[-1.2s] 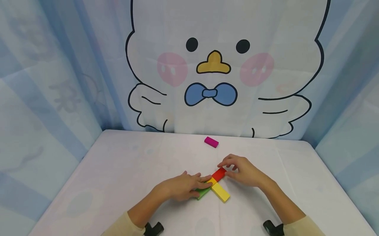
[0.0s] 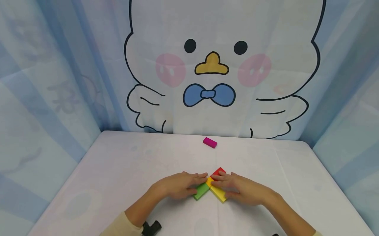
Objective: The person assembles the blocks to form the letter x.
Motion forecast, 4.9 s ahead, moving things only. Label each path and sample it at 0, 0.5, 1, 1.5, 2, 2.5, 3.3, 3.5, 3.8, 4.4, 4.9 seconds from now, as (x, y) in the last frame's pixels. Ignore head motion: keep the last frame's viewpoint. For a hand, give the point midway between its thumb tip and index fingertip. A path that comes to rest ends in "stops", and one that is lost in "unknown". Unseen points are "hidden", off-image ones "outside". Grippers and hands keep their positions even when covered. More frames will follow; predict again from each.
left hand: (205, 186) (203, 185) (200, 177) (199, 167) (202, 155) (204, 146) (208, 140) stops

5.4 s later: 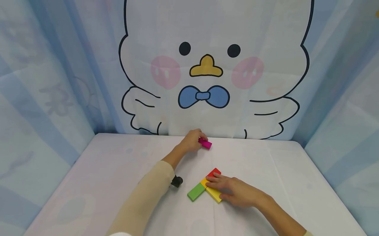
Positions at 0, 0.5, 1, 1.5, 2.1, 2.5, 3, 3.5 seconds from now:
magenta rectangular block: (205, 144) (202, 145) (199, 149) (198, 156) (197, 164) (198, 169) (198, 173) (198, 175)
left hand: (206, 143) (203, 144) (199, 147) (198, 154) (198, 162) (198, 166) (199, 170) (199, 172)

